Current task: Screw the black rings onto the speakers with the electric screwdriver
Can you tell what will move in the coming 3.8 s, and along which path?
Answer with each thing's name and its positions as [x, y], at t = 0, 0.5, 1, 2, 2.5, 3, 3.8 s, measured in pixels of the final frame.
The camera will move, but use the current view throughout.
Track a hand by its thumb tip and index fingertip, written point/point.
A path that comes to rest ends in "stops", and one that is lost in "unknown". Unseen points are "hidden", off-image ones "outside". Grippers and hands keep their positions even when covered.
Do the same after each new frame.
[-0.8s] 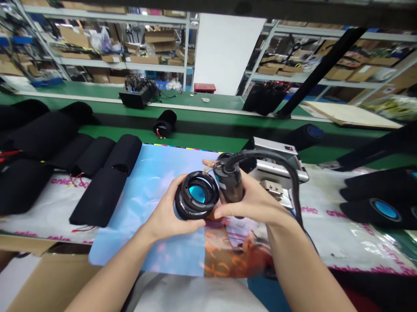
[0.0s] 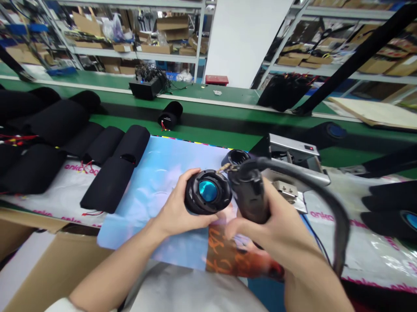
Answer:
black electric screwdriver: [251, 198] [235, 192] [246, 188] [234, 190] [234, 190] [258, 203] outside
black cylindrical speaker with blue cone: [206, 194] [205, 193] [208, 192] [204, 194] [203, 195] [203, 193] [243, 202]
black plastic ring: [210, 191] [206, 190] [209, 189] [205, 192] [204, 193] [203, 191] [255, 203]
left hand: [216, 219]/[200, 171] [220, 221]/[203, 168] [219, 222]/[195, 155] [218, 238]/[200, 170] [223, 233]/[196, 162] [220, 223]/[203, 171] [272, 230]/[262, 181]
right hand: [214, 218]/[222, 176] [208, 216]/[215, 175] [211, 209]/[224, 179] [209, 208]/[217, 181] [210, 208]/[211, 179] [226, 199]/[235, 180] outside/[389, 158]

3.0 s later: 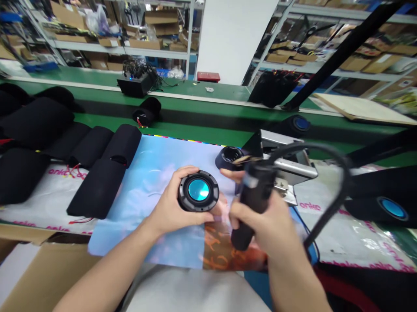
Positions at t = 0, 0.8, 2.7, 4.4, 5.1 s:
black electric screwdriver: [253, 201] outside hidden hidden outside
black cylindrical speaker with blue cone: [198, 192] [267, 202] [265, 203] [254, 197] [260, 198]
black plastic ring: [198, 191] [253, 200] [253, 200] [248, 193] [250, 195]
left hand: [216, 222]/[198, 171] [267, 226]/[256, 178] [270, 228]/[253, 177] [267, 225]/[258, 177] [267, 226]/[251, 175]
right hand: [222, 198]/[230, 178] outside/[376, 152] unknown

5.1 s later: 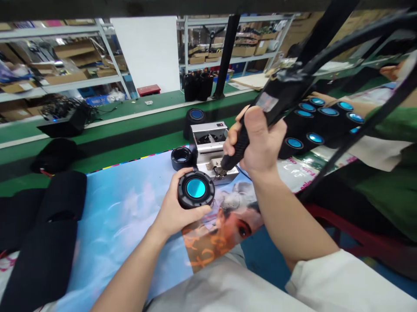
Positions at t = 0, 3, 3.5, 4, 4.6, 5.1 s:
black electric screwdriver: [261, 117] hidden hidden hidden [167, 155] [171, 158]
black cylindrical speaker with blue cone: [195, 190] [113, 163] [128, 140] stops
black cylindrical speaker with blue cone: [194, 121] [194, 121] [191, 112] [146, 129] [130, 218] [125, 230]
black plastic ring: [182, 155] [182, 155] [182, 155] [182, 155] [179, 160] [176, 164]
left hand: [213, 208]/[192, 171] [131, 150]/[121, 147] [182, 130]/[166, 108] [141, 149]/[110, 130] [165, 229]/[135, 192] [163, 229]/[140, 194]

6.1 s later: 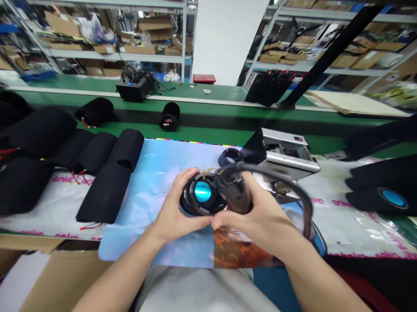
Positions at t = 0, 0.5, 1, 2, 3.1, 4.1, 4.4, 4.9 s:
black electric screwdriver: [235, 191] [235, 191] [237, 189] [228, 199] [411, 143] hidden hidden hidden
black cylindrical speaker with blue cone: [200, 195] [199, 194] [200, 196] [199, 197] [255, 209] stops
black plastic ring: [205, 192] [201, 193] [201, 194] [201, 195] [256, 207] stops
left hand: [218, 221]/[198, 170] [217, 223]/[192, 165] [218, 226]/[186, 159] [219, 241]/[195, 170] [278, 236]/[268, 186] [281, 233]/[265, 186] [279, 233]/[266, 186] [285, 237]/[265, 186]
right hand: [207, 214]/[213, 175] [206, 213]/[209, 178] [207, 212]/[207, 173] [201, 213]/[207, 183] [368, 136]/[359, 138] unknown

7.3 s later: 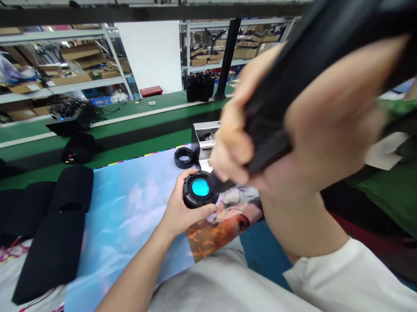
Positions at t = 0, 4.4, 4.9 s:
black cylindrical speaker with blue cone: [200, 190] [120, 136] [132, 142]
left hand: [218, 207]/[199, 175] [128, 139]/[121, 136] [79, 171]/[68, 168]

